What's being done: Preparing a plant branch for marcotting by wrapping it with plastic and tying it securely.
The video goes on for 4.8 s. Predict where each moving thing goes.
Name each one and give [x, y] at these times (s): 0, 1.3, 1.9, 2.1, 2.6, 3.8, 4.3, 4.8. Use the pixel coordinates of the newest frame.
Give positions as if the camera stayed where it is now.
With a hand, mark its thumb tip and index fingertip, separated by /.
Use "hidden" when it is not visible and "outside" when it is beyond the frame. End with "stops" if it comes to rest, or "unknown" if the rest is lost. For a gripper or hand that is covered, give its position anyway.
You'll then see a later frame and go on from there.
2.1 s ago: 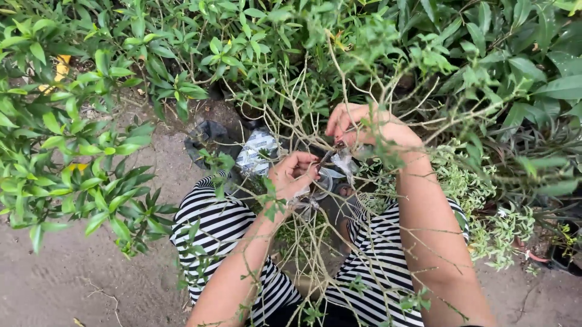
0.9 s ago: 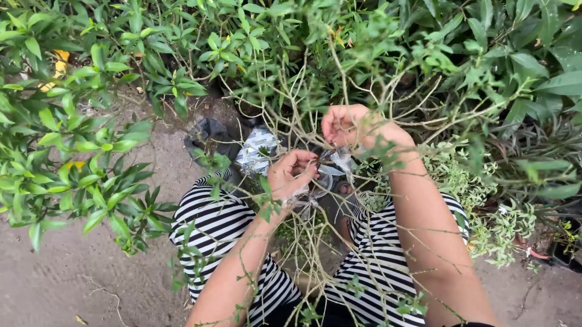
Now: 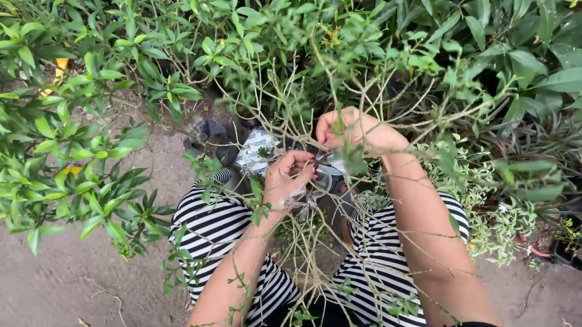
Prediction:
right hand: [321, 133]/[320, 145] [322, 153]/[324, 145] [319, 155]/[318, 145] [318, 155]/[316, 148] [320, 154]/[311, 136] [326, 182]/[322, 170] [330, 178]/[333, 170] [339, 176]/[339, 172]

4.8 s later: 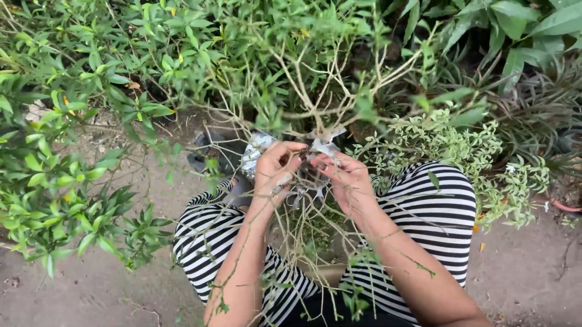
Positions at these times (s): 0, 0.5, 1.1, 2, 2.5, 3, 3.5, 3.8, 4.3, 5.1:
left hand: [303, 159]/[305, 146] [307, 161]/[309, 152] [308, 159]/[309, 151] [300, 153]/[304, 149] [308, 156]/[305, 148] [299, 157]/[303, 150] [302, 165]/[301, 160] [301, 163]/[304, 157] [299, 163]/[303, 153] [304, 159]/[303, 159]
right hand: [323, 166]/[323, 162] [326, 162]/[326, 156] [324, 160]/[323, 157] [325, 137]/[318, 135] [316, 152]/[316, 144] [319, 128]/[310, 122] [318, 144]/[303, 131] [316, 143]/[311, 138] [303, 136]/[299, 132] [299, 152]/[298, 146]

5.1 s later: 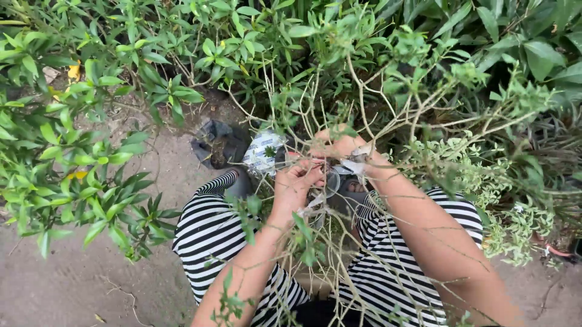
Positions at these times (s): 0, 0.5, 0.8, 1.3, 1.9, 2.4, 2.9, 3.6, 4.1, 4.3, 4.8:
thin plastic wrapping strip: [325, 163] [323, 165] [324, 167] [326, 167] [325, 164] [328, 177] [312, 176] [320, 177] [325, 171] [324, 172] [319, 171]
right hand: [313, 157]/[313, 151] [310, 159]/[319, 155] [310, 166]/[313, 141] [303, 154]/[306, 136] [329, 153]/[334, 145] [359, 199]/[345, 188] [321, 187]/[307, 168] [328, 202]/[323, 200] [342, 195]/[335, 186] [341, 202]/[334, 203] [348, 189]/[330, 178]

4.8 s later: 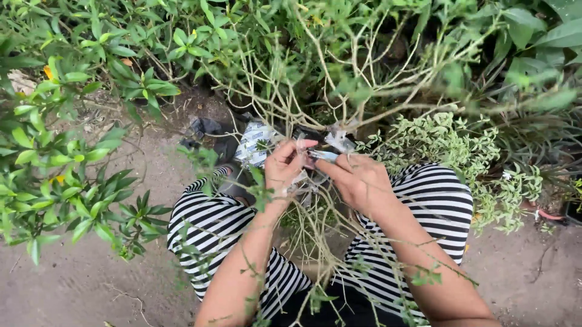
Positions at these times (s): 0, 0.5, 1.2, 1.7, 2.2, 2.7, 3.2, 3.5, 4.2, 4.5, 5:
thin plastic wrapping strip: [306, 154] [311, 154] [311, 155] [313, 148] [313, 144] [317, 142] [317, 142] [315, 139] [314, 139] [313, 142] [314, 145]
right hand: [336, 168]/[318, 158] [339, 171]/[322, 151] [341, 172]/[320, 167] [353, 116]/[344, 113] [329, 151]/[327, 144] [329, 129]/[326, 125] [356, 97]/[353, 94] [342, 107]/[339, 99] [318, 122]/[317, 125] [320, 128]/[320, 133] [313, 136]/[315, 137]

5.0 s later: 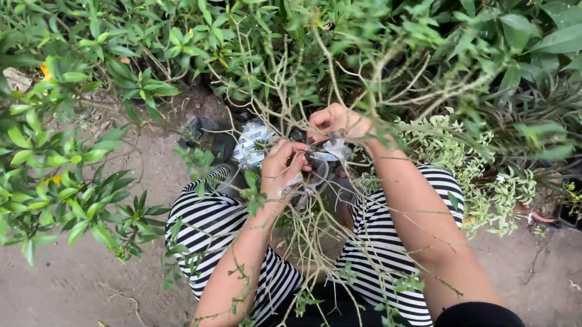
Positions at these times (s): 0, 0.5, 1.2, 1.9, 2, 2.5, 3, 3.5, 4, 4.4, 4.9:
left hand: [303, 154]/[307, 147] [303, 150]/[307, 142] [306, 152]/[305, 151] [309, 151]/[307, 159] [308, 149]/[307, 158] [312, 150]/[310, 158] [308, 151]/[307, 152] [308, 150]/[308, 147] [314, 158]/[313, 145] [318, 160]/[312, 147] [315, 154]/[314, 145]
right hand: [312, 140]/[314, 141] [310, 143]/[308, 141] [340, 157]/[341, 152] [307, 172]/[313, 162] [304, 170]/[312, 160] [308, 163]/[314, 158] [316, 165]/[321, 164] [328, 157]/[334, 158] [334, 154]/[331, 162] [334, 156]/[332, 163] [357, 141]/[356, 131]

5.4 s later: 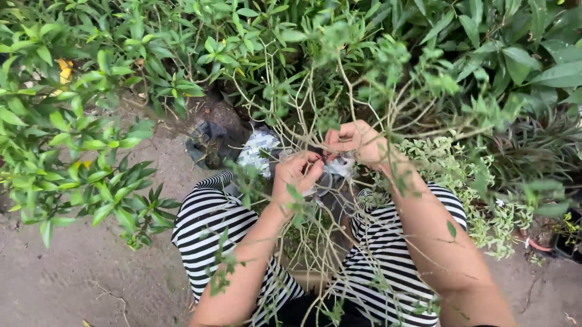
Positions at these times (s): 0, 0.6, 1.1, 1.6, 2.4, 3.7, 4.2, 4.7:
left hand: [323, 162]/[321, 161] [323, 161]/[321, 164] [320, 159]/[319, 163] [318, 157]/[317, 160] [308, 164]/[310, 156] [312, 159]/[322, 155] [320, 165]/[324, 154] [317, 164]/[317, 161]
right hand: [327, 150]/[330, 152] [341, 136]/[340, 134] [337, 140]/[335, 135] [349, 141]/[343, 137] [329, 148]/[328, 140] [314, 153]/[319, 152] [316, 146]/[319, 148] [313, 143]/[317, 146]

